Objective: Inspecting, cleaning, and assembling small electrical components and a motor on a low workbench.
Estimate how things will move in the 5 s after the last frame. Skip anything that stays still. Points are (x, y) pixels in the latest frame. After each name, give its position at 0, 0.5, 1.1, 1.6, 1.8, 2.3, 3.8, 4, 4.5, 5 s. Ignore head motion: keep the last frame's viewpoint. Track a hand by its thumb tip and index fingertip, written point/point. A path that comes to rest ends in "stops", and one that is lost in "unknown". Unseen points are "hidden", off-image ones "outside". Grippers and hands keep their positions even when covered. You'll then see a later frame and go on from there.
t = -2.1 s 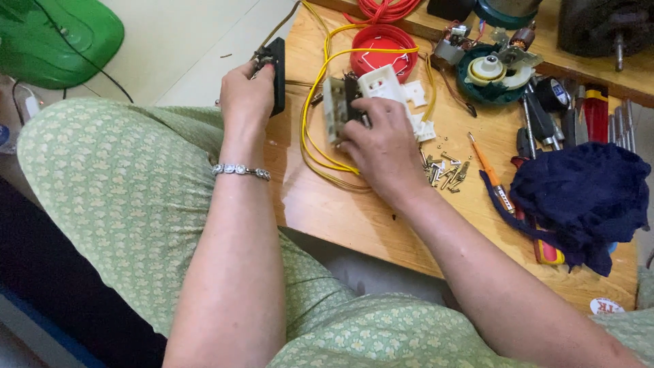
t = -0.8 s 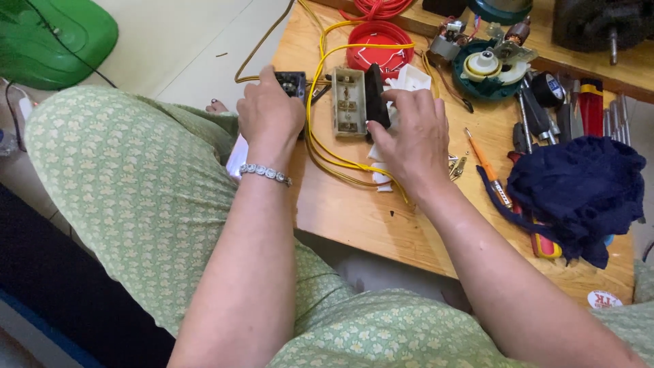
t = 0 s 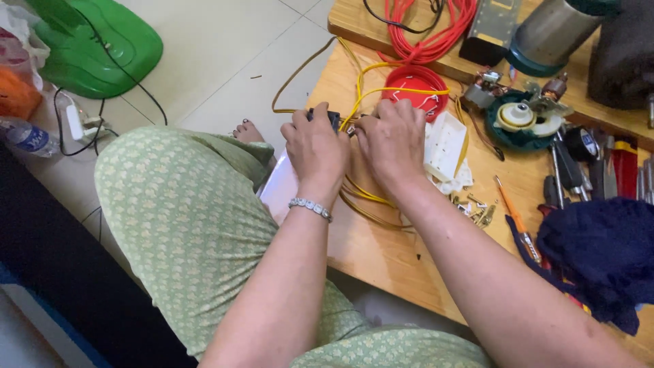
black socket box with brown cord: (327, 121) (327, 113) (329, 114) (331, 116) (331, 116) (330, 117) (328, 163) stops
beige socket housing with black insert: hidden hidden hidden hidden hidden hidden (372, 153) (380, 153) (411, 146) (389, 133)
white socket cover: (445, 146) (445, 146) (445, 146) (445, 146) (445, 146) (445, 146) (445, 146) (446, 152) (441, 154) (423, 149)
left hand: (340, 135)/(325, 106) (344, 131)/(329, 104) (344, 132)/(330, 104) (343, 133)/(329, 104) (343, 134)/(329, 105) (343, 134)/(329, 105) (425, 160)/(435, 137) (439, 173)/(443, 145) (420, 157)/(414, 125) (391, 149)/(391, 116)
right hand: (356, 131)/(360, 129) (353, 127)/(357, 122) (353, 127)/(354, 124) (359, 129)/(360, 127) (361, 127)/(362, 125) (357, 130)/(360, 128) (488, 205)/(492, 185) (479, 209)/(478, 192) (458, 176)/(462, 168) (435, 169)/(439, 153)

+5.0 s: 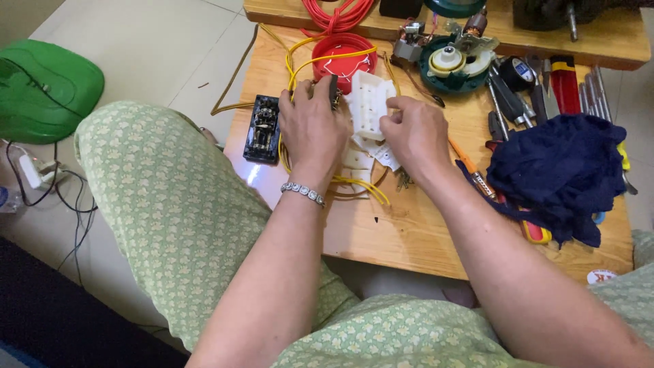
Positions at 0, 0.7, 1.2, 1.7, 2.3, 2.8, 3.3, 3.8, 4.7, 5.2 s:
beige socket housing with black insert: (329, 94) (326, 93) (312, 88) (312, 85) (288, 122) (298, 117) (298, 117) (298, 117) (314, 96) (295, 114)
white socket cover: (372, 105) (352, 108) (348, 110) (348, 110) (356, 102) (353, 96) (345, 100) (350, 102) (367, 110) (367, 110)
left hand: (340, 112)/(331, 79) (328, 106)/(323, 74) (323, 106)/(333, 84) (320, 107)/(337, 83) (348, 106)/(348, 75) (380, 155)/(391, 135) (379, 148)/(389, 126) (365, 88)/(360, 98) (328, 90)/(311, 78) (363, 87)/(352, 97)
right hand: (386, 121)/(388, 106) (370, 120)/(367, 113) (406, 105)/(402, 89) (413, 110)/(401, 92) (442, 133)/(435, 122) (410, 169)/(409, 150) (409, 164)/(404, 156) (447, 143)/(450, 141) (545, 126)/(547, 124) (494, 140)/(497, 136)

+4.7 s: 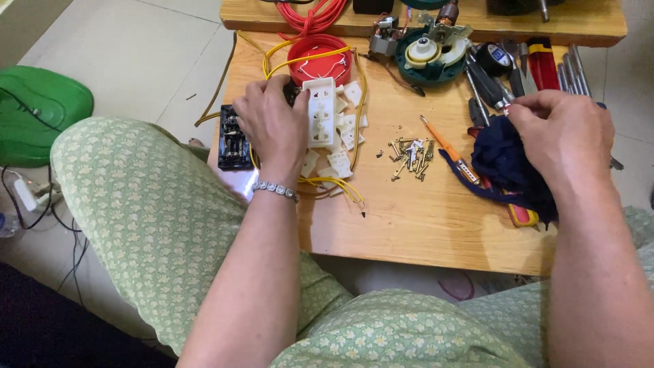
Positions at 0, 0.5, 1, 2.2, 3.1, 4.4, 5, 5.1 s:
beige socket housing with black insert: (289, 97) (273, 118) stops
navy blue cloth: (509, 164) (509, 164) (509, 164) (534, 156) (510, 130) (440, 136) (432, 141) (436, 143)
orange tester screwdriver: (450, 149) (450, 149) (466, 127) (461, 138) hidden hidden hidden hidden
left hand: (304, 91)/(287, 81) (335, 85)/(327, 95) (347, 111)/(334, 91) (369, 104)/(370, 92) (432, 113)/(442, 114) (356, 104)/(358, 123) (346, 106)/(291, 46) (362, 100)/(337, 33)
right hand: (521, 110)/(524, 107) (472, 128)/(475, 123) (471, 144)/(475, 127) (554, 129)/(566, 132) (549, 130)/(561, 85) (526, 136)/(521, 108) (454, 174)/(454, 163) (450, 162)/(454, 155)

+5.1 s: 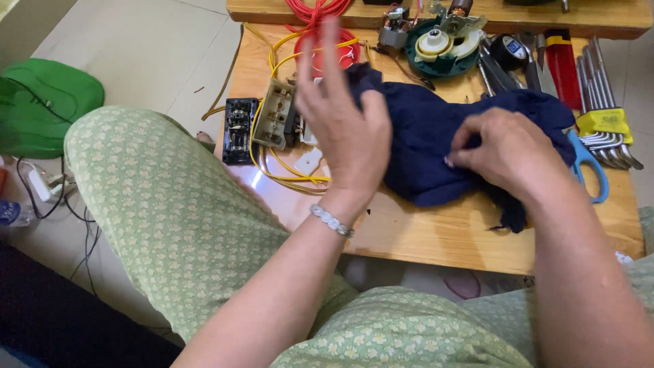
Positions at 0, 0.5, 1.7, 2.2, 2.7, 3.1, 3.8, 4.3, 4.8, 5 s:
navy blue cloth: (439, 141) (447, 134) (446, 133) (425, 147) (430, 164) (426, 168) (435, 172) (443, 172) (441, 176) (439, 177)
motor rotor with metal bracket: (460, 11) (460, 11) outside (417, 41) (393, 143) (400, 130) (412, 137) (412, 141) (409, 142) (404, 143)
left hand: (364, 98)/(337, 30) (401, 144)/(396, 125) (404, 50)/(401, 48) (364, 97)/(354, 75) (342, 118)/(342, 111) (358, 99)/(357, 109) (388, 108)/(394, 88) (390, 106)/(393, 115) (399, 116)/(392, 109) (393, 107)/(387, 111)
right hand: (455, 160)/(460, 153) (427, 177)/(437, 119) (466, 21)/(467, 14) (436, 81)/(439, 72) (423, 158)/(419, 147) (430, 146)/(430, 136) (438, 136)/(436, 132) (438, 140)/(435, 135) stops

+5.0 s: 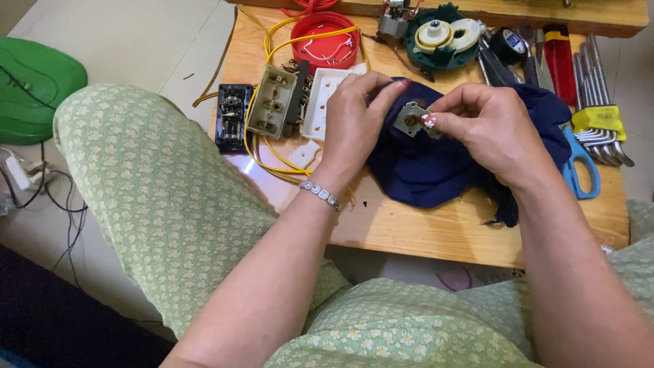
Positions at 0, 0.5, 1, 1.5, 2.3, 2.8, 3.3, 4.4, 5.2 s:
motor rotor with metal bracket: (414, 119) (426, 98) (423, 92) (441, 96) (448, 83) (431, 78) (454, 79) (410, 109) (411, 111)
left hand: (400, 86)/(392, 91) (404, 94)/(417, 95) (397, 88)/(398, 97) (424, 108)/(429, 79) (431, 109)/(433, 80) (415, 99)/(420, 64) (425, 103)/(407, 116) (408, 97)/(388, 105) (406, 116)/(389, 100)
right hand: (437, 123)/(434, 118) (448, 112)/(446, 107) (445, 108)/(446, 104) (462, 98)/(458, 97) (469, 91)/(466, 87) (442, 94)/(446, 93) (470, 88)/(471, 87) (428, 123)/(424, 114) (470, 97)/(472, 95)

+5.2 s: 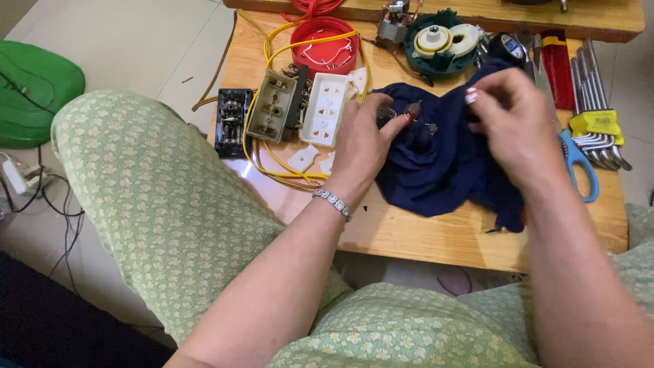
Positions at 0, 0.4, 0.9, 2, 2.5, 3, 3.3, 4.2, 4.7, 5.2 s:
navy blue cloth: (450, 155) (444, 156) (447, 155) (436, 143) (437, 150) (434, 146) (439, 143) (437, 150) (435, 152) (432, 152)
motor rotor with metal bracket: (411, 114) (408, 114) (411, 116) (408, 107) (419, 101) (417, 109) (422, 101) (423, 102) (418, 99) (415, 98)
left hand: (405, 119)/(389, 103) (409, 116)/(386, 106) (419, 116)/(390, 117) (408, 122)/(407, 120) (402, 118)/(404, 118) (415, 130)/(418, 126) (409, 122)/(409, 118) (407, 126)/(410, 123) (404, 126)/(406, 123) (401, 126)/(402, 124)
right hand: (469, 101)/(471, 98) (434, 136)/(430, 118) (445, 125)/(436, 110) (424, 114)/(426, 90) (439, 102)/(453, 88) (442, 88)/(450, 94) (473, 91)/(468, 99) (428, 86)/(443, 84) (432, 99)/(441, 87) (427, 104)/(435, 92)

